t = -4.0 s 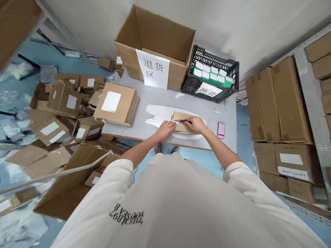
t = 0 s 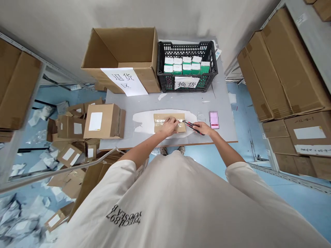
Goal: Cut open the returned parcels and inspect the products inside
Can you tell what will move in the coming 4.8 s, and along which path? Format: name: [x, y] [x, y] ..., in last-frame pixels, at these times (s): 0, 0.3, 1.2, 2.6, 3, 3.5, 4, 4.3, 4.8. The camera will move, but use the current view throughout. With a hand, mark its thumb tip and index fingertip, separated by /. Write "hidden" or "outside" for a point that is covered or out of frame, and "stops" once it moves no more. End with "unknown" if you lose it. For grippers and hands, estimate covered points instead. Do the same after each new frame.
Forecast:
red and black utility knife: [194, 127] [196, 129] [200, 133] [196, 123] [193, 126] [192, 125] [204, 122] [200, 120] [184, 109]
left hand: [177, 132]/[178, 124] [177, 132]/[179, 124] [180, 131]/[181, 121] [177, 122]/[179, 114] [177, 122]/[178, 113] [177, 120]/[179, 113] [177, 120]/[178, 113] [178, 120]/[178, 113] [175, 131]/[175, 121]
right hand: [191, 128]/[193, 130] [193, 130]/[197, 132] [196, 131]/[199, 133] [196, 125]/[195, 124] [194, 128]/[191, 124] [194, 127]/[191, 122] [201, 124]/[201, 118] [199, 121]/[201, 116] [182, 112]/[182, 108]

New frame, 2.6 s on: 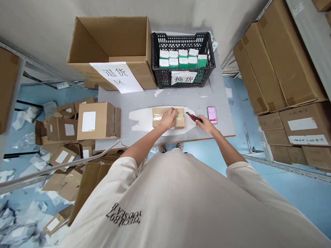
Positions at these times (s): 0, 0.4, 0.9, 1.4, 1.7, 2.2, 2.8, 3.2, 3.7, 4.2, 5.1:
small taped cardboard parcel: [169, 117] [169, 117] [169, 117] [169, 118] [169, 118] [170, 119] [167, 116] [165, 115] [162, 116] [161, 118] [161, 118]
red and black utility knife: [195, 118] [191, 122] [191, 121] [202, 118] [199, 115] [182, 105] [176, 112] [182, 109] [180, 117] [186, 119] [188, 121]
left hand: [175, 118]/[177, 110] [175, 119]/[176, 110] [176, 117]/[176, 109] [176, 117]/[176, 110] [176, 116]/[176, 110] [174, 128]/[174, 118] [160, 119]/[162, 116] [177, 120]/[170, 108] [167, 127]/[173, 114] [169, 127]/[171, 118] [168, 128]/[170, 119]
right hand: [194, 121]/[194, 120] [193, 124]/[190, 120] [193, 123]/[189, 119] [200, 120]/[199, 114] [198, 117]/[199, 111] [180, 108]/[180, 104] [175, 115]/[175, 113] [181, 113]/[182, 110] [176, 116]/[179, 115] [184, 119]/[185, 119] [185, 123]/[186, 123]

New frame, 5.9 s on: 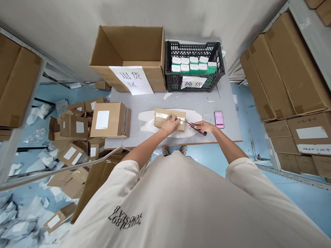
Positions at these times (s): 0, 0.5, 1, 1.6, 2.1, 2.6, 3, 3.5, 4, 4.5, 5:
red and black utility knife: [196, 128] [196, 126] [191, 125] [189, 124] [191, 122] [201, 114] [202, 119] [207, 122] [201, 128] stops
left hand: [176, 129]/[179, 122] [177, 129]/[181, 119] [175, 120]/[178, 110] [177, 117]/[179, 110] [176, 117]/[178, 111] [177, 118]/[178, 110] [176, 128]/[177, 117] [173, 127]/[173, 116] [159, 120]/[158, 112] [159, 122]/[157, 112] [159, 122]/[161, 121]
right hand: [191, 128]/[190, 128] [192, 125]/[194, 125] [194, 128]/[191, 123] [192, 126]/[191, 121] [194, 125]/[192, 120] [201, 118]/[202, 115] [201, 122]/[202, 120] [204, 126]/[206, 125] [190, 116]/[190, 113] [185, 111]/[187, 105] [179, 112]/[180, 106]

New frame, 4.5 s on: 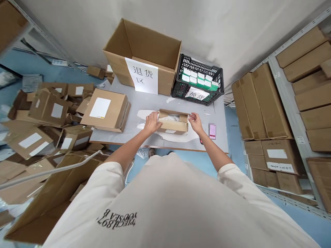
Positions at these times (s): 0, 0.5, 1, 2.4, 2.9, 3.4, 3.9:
white packing wrap: [171, 118] [171, 118] [171, 118] [175, 121] [173, 121] [168, 120] [161, 120]
left hand: [161, 123]/[160, 113] [162, 123]/[164, 122] [161, 130]/[160, 117] [172, 123]/[169, 125] [164, 125]/[163, 116] [163, 133]/[164, 110] [164, 133]/[163, 110]
right hand: [188, 117]/[189, 113] [181, 117]/[181, 112] [177, 122]/[180, 112] [177, 125]/[172, 124] [179, 125]/[176, 124] [177, 123]/[174, 118] [170, 124]/[165, 121]

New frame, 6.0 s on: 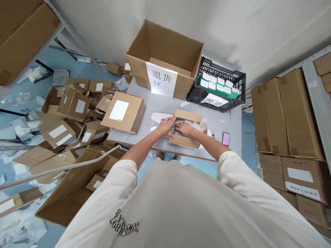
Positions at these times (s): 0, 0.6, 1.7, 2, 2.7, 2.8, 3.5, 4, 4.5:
small taped cardboard parcel: [186, 130] [186, 130] [186, 129] [186, 128] [187, 127] [187, 127] [187, 127] [187, 126] [181, 114]
green and white product box: [177, 129] [180, 127] [235, 106] [223, 120] [216, 131] stops
white packing wrap: [200, 127] [200, 127] [200, 127] [200, 127] [200, 127] [200, 127] [191, 130] [189, 125] [183, 113]
left hand: [176, 140]/[177, 116] [176, 140]/[177, 116] [172, 137]/[176, 115] [172, 136]/[175, 115] [171, 121]/[167, 108] [172, 120]/[169, 107] [179, 142]/[185, 124] [179, 134]/[181, 132] [171, 125]/[177, 123]
right hand: [177, 133]/[176, 131] [182, 131]/[181, 123] [240, 105]/[249, 101] [222, 119]/[228, 117] [213, 126]/[213, 124] [209, 125]/[207, 123] [195, 129]/[194, 124] [199, 131]/[201, 128] [193, 122]/[191, 125]

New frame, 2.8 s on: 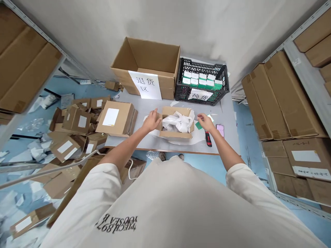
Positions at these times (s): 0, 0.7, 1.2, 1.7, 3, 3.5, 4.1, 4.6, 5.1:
small taped cardboard parcel: [176, 123] [177, 124] [177, 123] [169, 113] [151, 104] stops
green and white product box: [203, 123] [203, 123] [203, 123] [203, 123] [201, 122] [201, 124] [192, 129] [191, 130] [188, 120]
white packing wrap: [179, 122] [176, 123] [174, 121] [167, 110] [153, 99] stops
left hand: [160, 119]/[156, 107] [170, 139]/[175, 121] [170, 131]/[172, 130] [161, 124]/[167, 121] [179, 121]/[183, 119] [198, 120]/[197, 122] [188, 133]/[187, 130] [189, 132]/[187, 125] [182, 128]/[183, 118]
right hand: [197, 118]/[196, 117] [184, 124]/[185, 120] [190, 126]/[191, 123] [182, 118]/[181, 121] [204, 115]/[203, 113] [199, 127]/[201, 123] [191, 133]/[193, 133] [194, 127]/[196, 126] [186, 123]/[191, 116]

